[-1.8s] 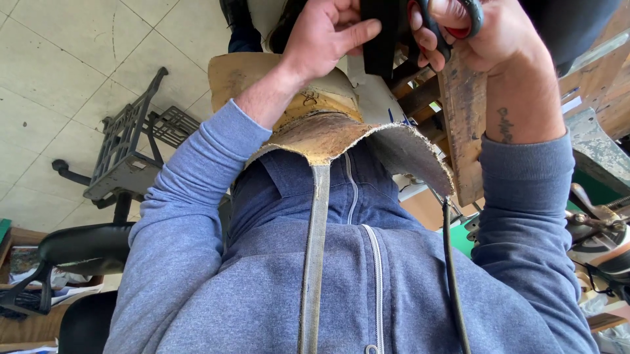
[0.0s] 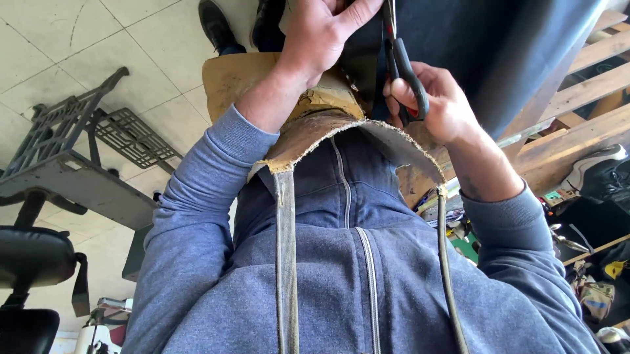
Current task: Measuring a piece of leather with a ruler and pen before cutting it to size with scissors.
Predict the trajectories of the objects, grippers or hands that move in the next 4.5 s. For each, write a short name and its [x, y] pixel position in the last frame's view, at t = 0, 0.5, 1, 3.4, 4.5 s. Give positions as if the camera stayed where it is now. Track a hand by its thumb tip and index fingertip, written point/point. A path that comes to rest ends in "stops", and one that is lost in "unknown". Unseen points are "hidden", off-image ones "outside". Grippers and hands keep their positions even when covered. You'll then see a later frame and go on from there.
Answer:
black and red scissors: [399, 59] [399, 53] [462, 37] outside hidden
black leather strip: [362, 35] [360, 30] [361, 16] [359, 41] [247, 160]
left hand: outside outside/[372, 6] outside/[373, 2] [373, 24]/[382, 11] [234, 151]/[250, 119]
right hand: [391, 84]/[387, 93] [392, 81]/[391, 91] [481, 69]/[473, 80] outside [304, 208]/[319, 121]

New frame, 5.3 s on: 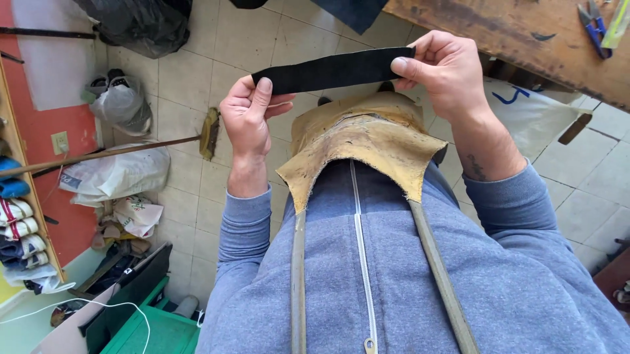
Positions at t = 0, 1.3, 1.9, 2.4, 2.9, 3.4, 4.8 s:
black leather strip: [333, 71] [416, 76] [433, 75] [428, 69] [437, 60] [406, 101] [270, 128]
left hand: [266, 81]/[271, 83] [331, 81]/[348, 78] [442, 76]/[435, 83] [404, 93]/[391, 102] [431, 87]/[432, 62] [396, 96]/[399, 91] [272, 140]/[268, 133]
right hand: [391, 64]/[410, 64] [504, 53]/[491, 67] [457, 71]/[452, 63] [478, 42]/[482, 36] [443, 79]/[439, 77] [410, 92]/[411, 87] [276, 140]/[269, 141]

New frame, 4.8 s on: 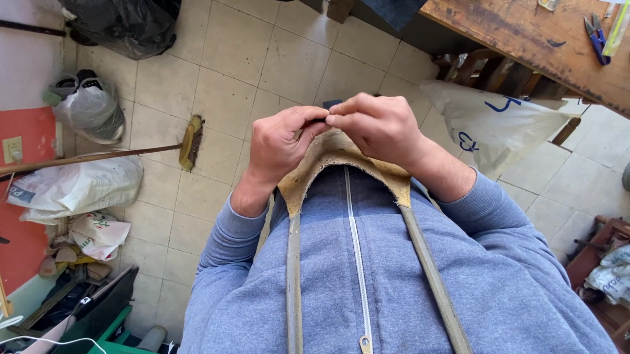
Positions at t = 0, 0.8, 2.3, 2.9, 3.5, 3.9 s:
black leather strip: [330, 108] [338, 116] [341, 81] outside outside outside
left hand: [328, 122]/[326, 114] [333, 118]/[331, 107] [283, 61]/[284, 60] outside outside outside
right hand: [337, 120]/[329, 121] [339, 115]/[341, 111] [381, 99]/[389, 89] outside/[416, 9] unknown

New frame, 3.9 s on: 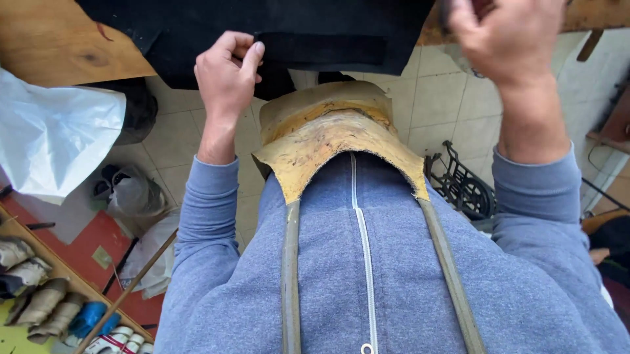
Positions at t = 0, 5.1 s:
black and red scissors: [448, 14] outside
right hand: outside/[484, 16] outside

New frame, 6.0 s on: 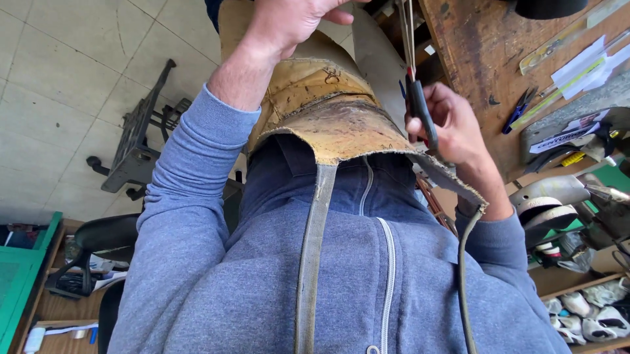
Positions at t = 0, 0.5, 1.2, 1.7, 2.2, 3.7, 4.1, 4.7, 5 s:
black and red scissors: [413, 88] [406, 65] [401, 58] [402, 52] [402, 57] [398, 38] [396, 37] [393, 30] [395, 19]
large rolled black leather sheet: [549, 8] [549, 8] [549, 8] [549, 8] [549, 8] outside outside outside outside
right hand: [405, 127]/[415, 108] [394, 100]/[410, 81] [393, 94]/[398, 74] [396, 88]/[400, 72] [395, 96]/[406, 85] [399, 81]/[405, 73] [399, 82]/[402, 78] [394, 75]/[401, 71] [395, 65]/[400, 59]

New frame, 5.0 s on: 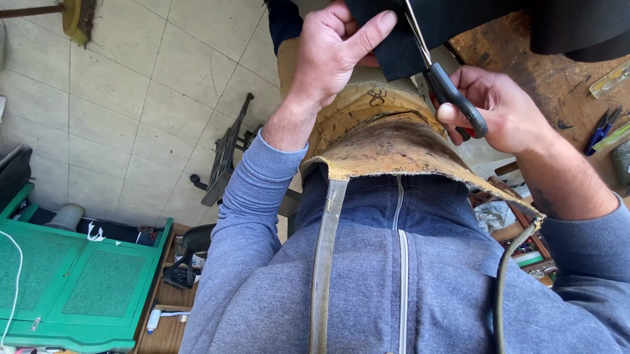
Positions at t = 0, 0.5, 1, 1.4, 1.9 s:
black and red scissors: [437, 77] [437, 71] [437, 62] [435, 61] [428, 55]
black leather strip: [394, 44] [389, 41] [391, 42] [371, 7] [368, 4]
large rolled black leather sheet: [472, 14] [472, 8] [472, 4] outside outside
left hand: [389, 23]/[386, 22] [387, 24]/[386, 17] [388, 23]/[388, 19] outside/[319, 27] outside/[330, 15]
right hand: [438, 117]/[445, 107] [443, 116]/[449, 105] [444, 110]/[453, 95] [443, 111]/[450, 96] [434, 105]/[442, 90]

